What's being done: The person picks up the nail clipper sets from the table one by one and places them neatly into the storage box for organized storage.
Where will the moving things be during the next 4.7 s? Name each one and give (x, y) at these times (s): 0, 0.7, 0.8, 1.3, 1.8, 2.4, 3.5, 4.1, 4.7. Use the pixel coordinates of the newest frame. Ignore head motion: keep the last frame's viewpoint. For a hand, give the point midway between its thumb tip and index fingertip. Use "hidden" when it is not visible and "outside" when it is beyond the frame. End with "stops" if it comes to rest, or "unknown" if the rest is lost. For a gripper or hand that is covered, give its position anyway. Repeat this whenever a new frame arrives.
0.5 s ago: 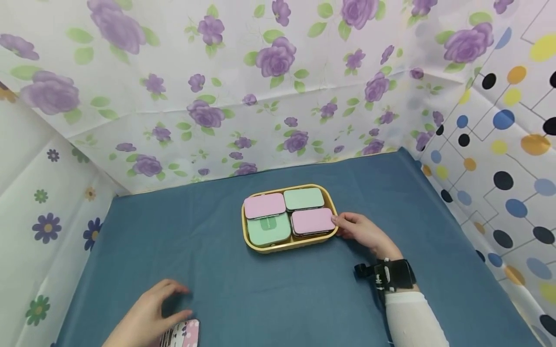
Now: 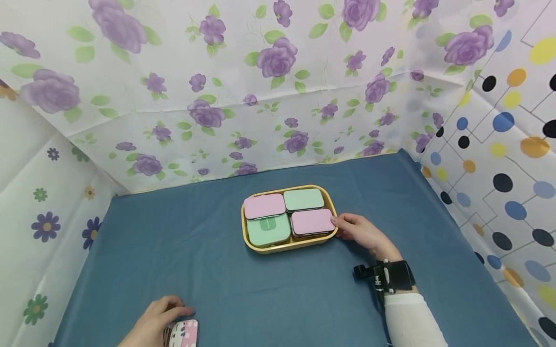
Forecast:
pink cartoon-print nail clipper case: (180, 335) (179, 337) (180, 337) (190, 320) (218, 287) (247, 239) (276, 227) (275, 227) hidden
left hand: (192, 323) (187, 331) (188, 331) (197, 316) (224, 283) (250, 238) (276, 226) (276, 228) unknown

